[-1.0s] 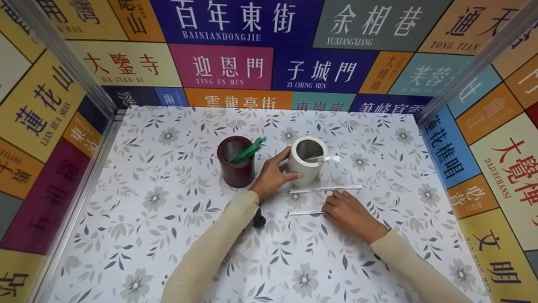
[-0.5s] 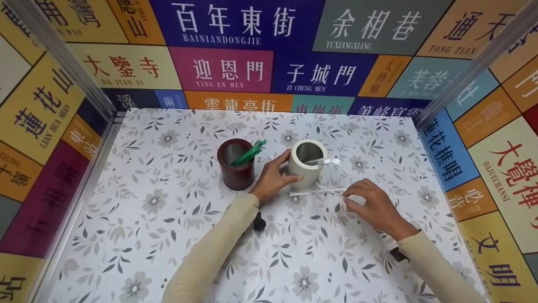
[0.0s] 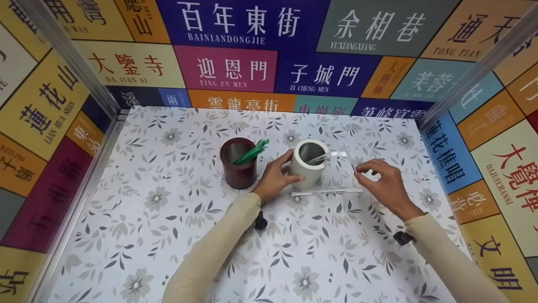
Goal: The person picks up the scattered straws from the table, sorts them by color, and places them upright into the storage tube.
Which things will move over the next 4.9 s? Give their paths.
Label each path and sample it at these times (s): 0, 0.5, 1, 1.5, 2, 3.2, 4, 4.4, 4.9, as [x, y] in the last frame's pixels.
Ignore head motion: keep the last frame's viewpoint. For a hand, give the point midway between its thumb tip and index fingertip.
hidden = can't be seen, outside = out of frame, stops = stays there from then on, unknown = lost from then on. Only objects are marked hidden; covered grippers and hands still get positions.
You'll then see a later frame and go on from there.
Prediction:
white paper-wrapped straw: [352, 167] [352, 134] [341, 113] [331, 140] [325, 160] stops
white paper-wrapped straw: [327, 192] [327, 192] [327, 192] [327, 192] [327, 192] [324, 194] [343, 195] [355, 169] [351, 138]
right hand: [360, 169] [358, 139] [345, 123] [335, 141] [345, 149] [330, 191] [351, 192] [363, 169] [359, 139]

